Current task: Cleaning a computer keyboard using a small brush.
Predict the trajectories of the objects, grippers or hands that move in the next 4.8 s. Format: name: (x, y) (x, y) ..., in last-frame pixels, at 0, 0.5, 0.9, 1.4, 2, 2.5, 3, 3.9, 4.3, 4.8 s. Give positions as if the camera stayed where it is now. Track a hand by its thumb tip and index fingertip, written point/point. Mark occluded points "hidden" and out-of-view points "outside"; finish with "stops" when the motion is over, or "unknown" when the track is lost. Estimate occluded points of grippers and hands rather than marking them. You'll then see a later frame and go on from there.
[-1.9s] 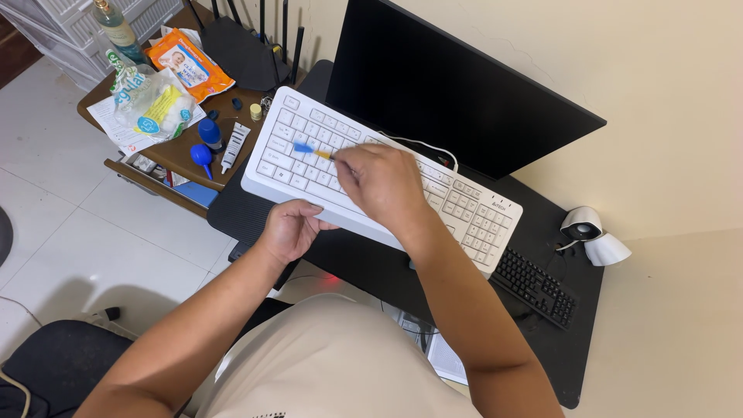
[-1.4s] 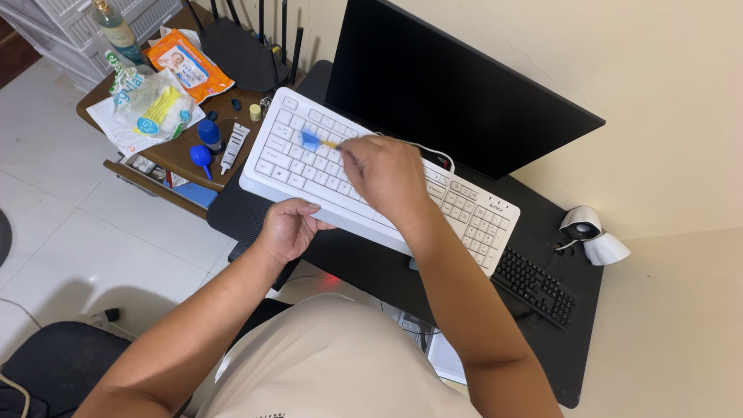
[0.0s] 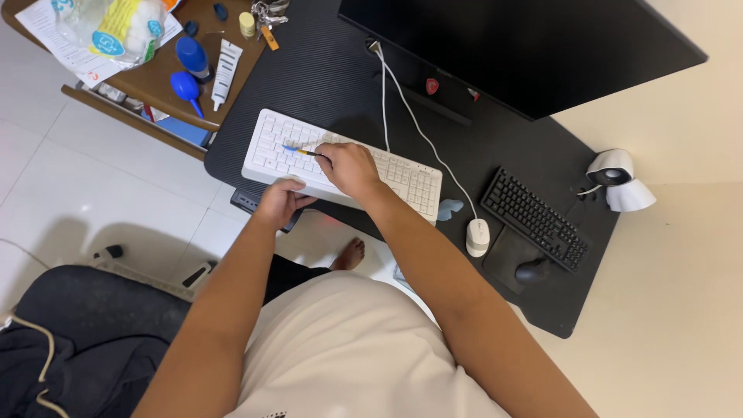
small brush with blue bristles: (304, 151) (317, 148) (329, 138) (330, 145) (313, 152) (313, 144) (357, 146) (322, 132) stops
left hand: (300, 184)/(309, 174) (273, 190)/(246, 155) (286, 192)/(259, 125) (280, 190)/(265, 127) (279, 188)/(258, 136) (277, 188)/(256, 137) stops
right hand: (320, 158)/(319, 155) (329, 152)/(332, 154) (335, 146)/(336, 149) (336, 155)/(337, 155) (324, 153)/(323, 154) (325, 146)/(325, 146) (370, 148)/(369, 149) (330, 139)/(333, 143) (326, 142)/(329, 148) (332, 136)/(333, 139)

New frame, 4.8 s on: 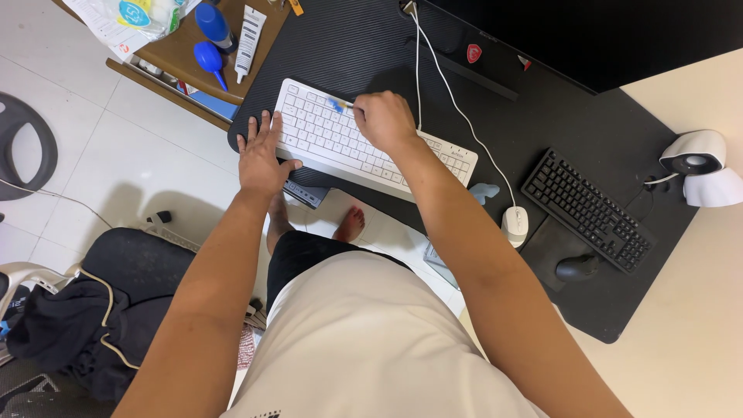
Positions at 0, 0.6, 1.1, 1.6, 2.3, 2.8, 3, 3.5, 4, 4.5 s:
small brush with blue bristles: (347, 106) (343, 125) (345, 134) (351, 136) (364, 119) (364, 120) (362, 138) (367, 134) (375, 128) (382, 125)
right hand: (356, 110)/(358, 113) (357, 129)/(355, 127) (358, 137)/(356, 135) (363, 139)/(361, 137) (372, 127)/(371, 128) (374, 126)/(373, 126) (373, 141)/(371, 139) (378, 138)/(376, 138) (383, 134)/(382, 136) (389, 135)/(390, 140)

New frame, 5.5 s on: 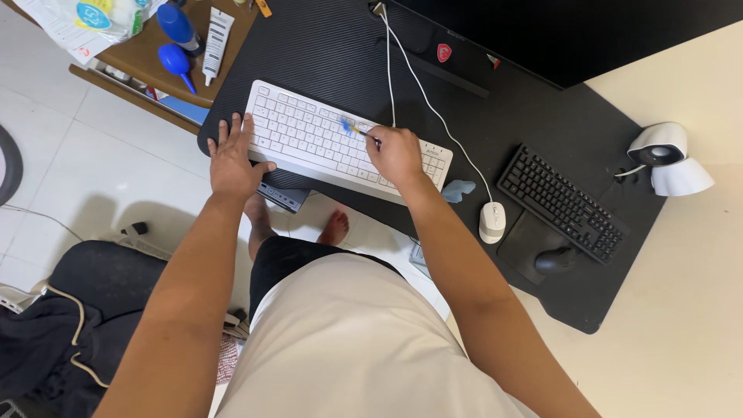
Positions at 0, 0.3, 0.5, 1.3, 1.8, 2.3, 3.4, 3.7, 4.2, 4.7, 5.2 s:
small brush with blue bristles: (361, 131) (363, 138) (362, 135) (388, 114) (377, 130) (381, 128) (368, 146) (385, 126) (383, 131) (382, 139) (377, 152)
right hand: (369, 139)/(369, 140) (374, 145)/(373, 146) (373, 142)/(371, 143) (394, 129)/(392, 127) (382, 139)/(384, 141) (388, 136)/(390, 138) (378, 146)/(378, 147) (393, 131)/(395, 136) (395, 135)/(396, 137) (396, 141)/(396, 141) (389, 154)/(389, 153)

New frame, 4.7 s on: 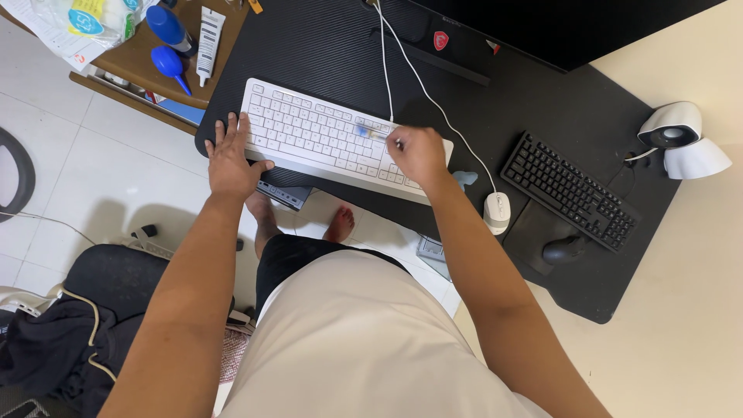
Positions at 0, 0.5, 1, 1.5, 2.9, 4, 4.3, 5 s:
right hand: (393, 138)/(392, 138) (386, 151)/(386, 151) (385, 150)/(384, 148) (384, 149)/(384, 149) (387, 153)/(387, 152) (396, 137)/(397, 136) (384, 144)/(386, 143) (393, 150)/(393, 148)

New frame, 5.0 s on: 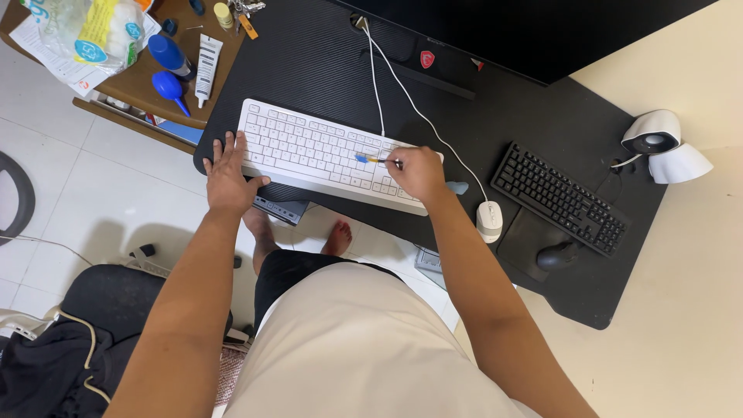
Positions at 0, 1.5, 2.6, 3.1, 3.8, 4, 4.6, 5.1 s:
small brush with blue bristles: (377, 160) (407, 149) (411, 153) (413, 155) (417, 171) (429, 156) (415, 173) (420, 177)
right hand: (388, 161)/(387, 159) (412, 157)/(414, 157) (419, 158)/(420, 157) (424, 160)/(426, 159) (428, 175)/(429, 173) (434, 164)/(437, 165) (424, 176)/(425, 175) (430, 181)/(432, 179)

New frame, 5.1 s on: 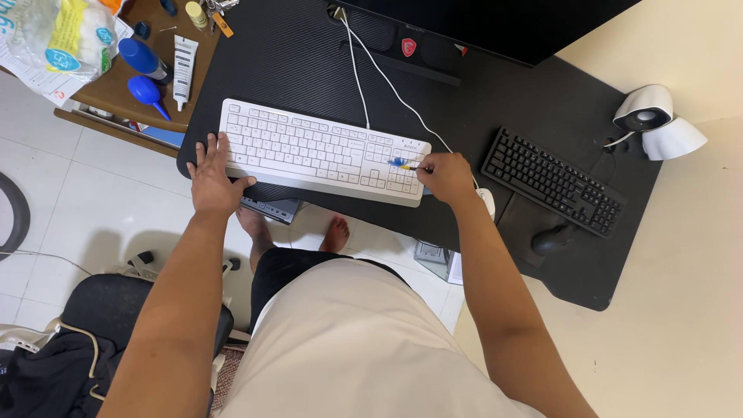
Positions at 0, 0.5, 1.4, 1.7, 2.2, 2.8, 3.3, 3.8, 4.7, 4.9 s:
small brush with blue bristles: (410, 167) (410, 161) (417, 167) (428, 152) (428, 154) (418, 167) (391, 125) (237, 142) (248, 136) (258, 133)
right hand: (420, 171)/(422, 168) (419, 167)/(421, 166) (429, 170)/(430, 171) (432, 161)/(436, 164) (436, 161)/(439, 160) (431, 169)/(431, 166) (401, 134)/(402, 128) (246, 144)/(251, 145) (258, 133)/(262, 133) (270, 129)/(272, 132)

